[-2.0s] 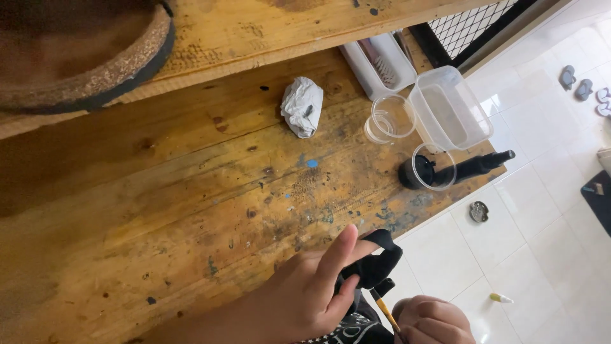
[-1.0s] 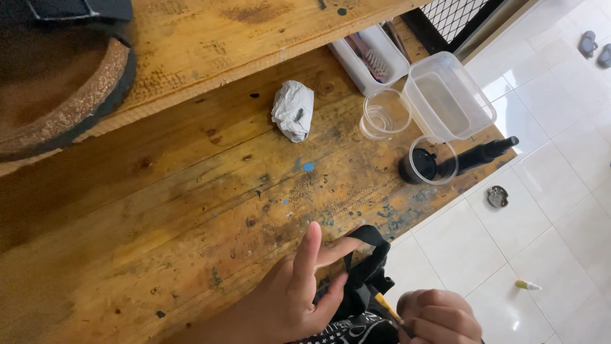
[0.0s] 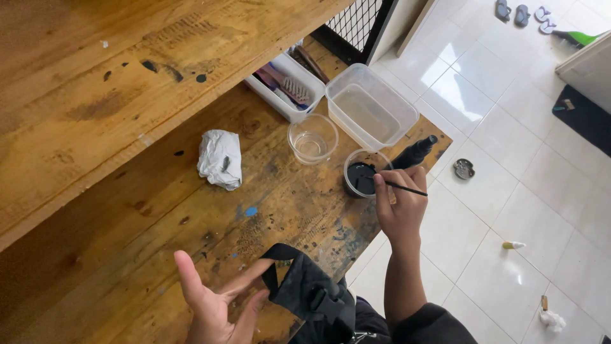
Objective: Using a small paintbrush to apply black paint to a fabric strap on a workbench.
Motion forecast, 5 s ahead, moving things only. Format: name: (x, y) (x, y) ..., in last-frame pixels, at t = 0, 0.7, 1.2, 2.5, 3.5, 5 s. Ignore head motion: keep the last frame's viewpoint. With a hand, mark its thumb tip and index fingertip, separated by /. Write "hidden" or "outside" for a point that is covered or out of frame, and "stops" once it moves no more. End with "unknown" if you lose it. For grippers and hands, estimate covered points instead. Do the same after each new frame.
small paintbrush: (395, 185) (395, 182) (421, 201) (326, 328) stops
black fabric bag with strap: (315, 296) (316, 294) (310, 295) (278, 309) (278, 303) (277, 299)
left hand: (264, 298)/(183, 254) (266, 295)/(182, 251) (267, 295)/(193, 250) (274, 285)/(248, 340) (279, 283)/(252, 335) (281, 284)/(258, 329)
right hand: (378, 174)/(377, 178) (378, 173)/(377, 176) (401, 181)/(394, 186) outside/(340, 334) outside/(339, 335) outside/(339, 338)

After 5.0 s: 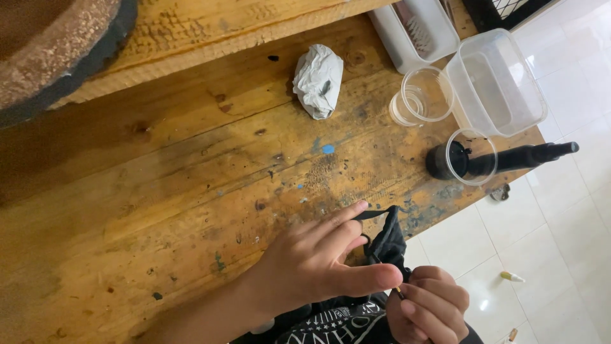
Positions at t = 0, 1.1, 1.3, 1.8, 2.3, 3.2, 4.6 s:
small paintbrush: (401, 296) (399, 296) (406, 297) (424, 301) (427, 301) (520, 207) (500, 231)
black fabric bag with strap: (387, 248) (386, 247) (387, 247) (398, 252) (408, 251) (392, 260) (398, 261)
left hand: (371, 233)/(391, 274) (375, 238)/(390, 268) (373, 233)/(393, 270) (361, 226)/(388, 282) (360, 236)/(394, 279) (328, 225)/(344, 224) (328, 230)/(347, 216)
right hand: (423, 332)/(411, 306) (413, 311)/(414, 309) (425, 323)/(413, 302) (444, 316)/(417, 297) (441, 317)/(418, 295) (507, 181)/(501, 188) (485, 200)/(494, 207)

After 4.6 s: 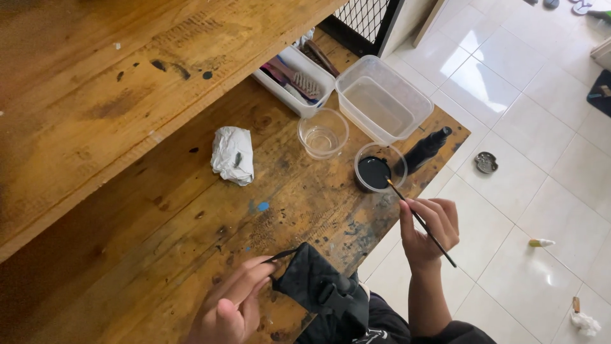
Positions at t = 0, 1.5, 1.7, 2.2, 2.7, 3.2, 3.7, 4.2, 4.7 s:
small paintbrush: (421, 223) (334, 315) (336, 317) stops
black fabric bag with strap: (325, 289) (305, 288) (305, 288) (303, 289) (305, 288) (303, 286) stops
left hand: (249, 285)/(269, 264) (244, 319)/(282, 279) (246, 317)/(280, 277) (247, 323)/(283, 278) (246, 319)/(284, 278) (233, 319)/(281, 278) (236, 324)/(282, 279) (233, 322)/(281, 278) (253, 313)/(265, 276)
right hand: (399, 200)/(407, 204) (342, 325)/(343, 320) (343, 326)/(347, 321) (340, 325)/(345, 321) (338, 326)/(341, 324) (341, 323)/(344, 321) (338, 331)/(340, 328) (339, 329)/(341, 326) (341, 321)/(343, 320)

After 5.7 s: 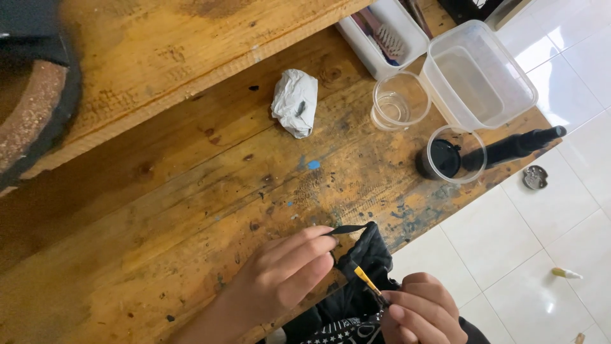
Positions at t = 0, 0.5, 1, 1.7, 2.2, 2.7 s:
small paintbrush: (383, 299) (388, 301) (411, 326) (409, 324) (399, 290) (393, 312)
black fabric bag with strap: (367, 263) (370, 266) (372, 284) (367, 290) (356, 289) (341, 334)
left hand: (323, 277)/(332, 248) (329, 276)/(327, 275) (340, 313)/(340, 317) (339, 312)/(343, 314) (317, 267)/(313, 271) (314, 313)/(304, 335)
right hand: (394, 309)/(395, 304) (407, 321)/(403, 311) (400, 319)/(419, 326) (403, 309)/(418, 336) (436, 327)/(411, 296) (402, 316)/(406, 318)

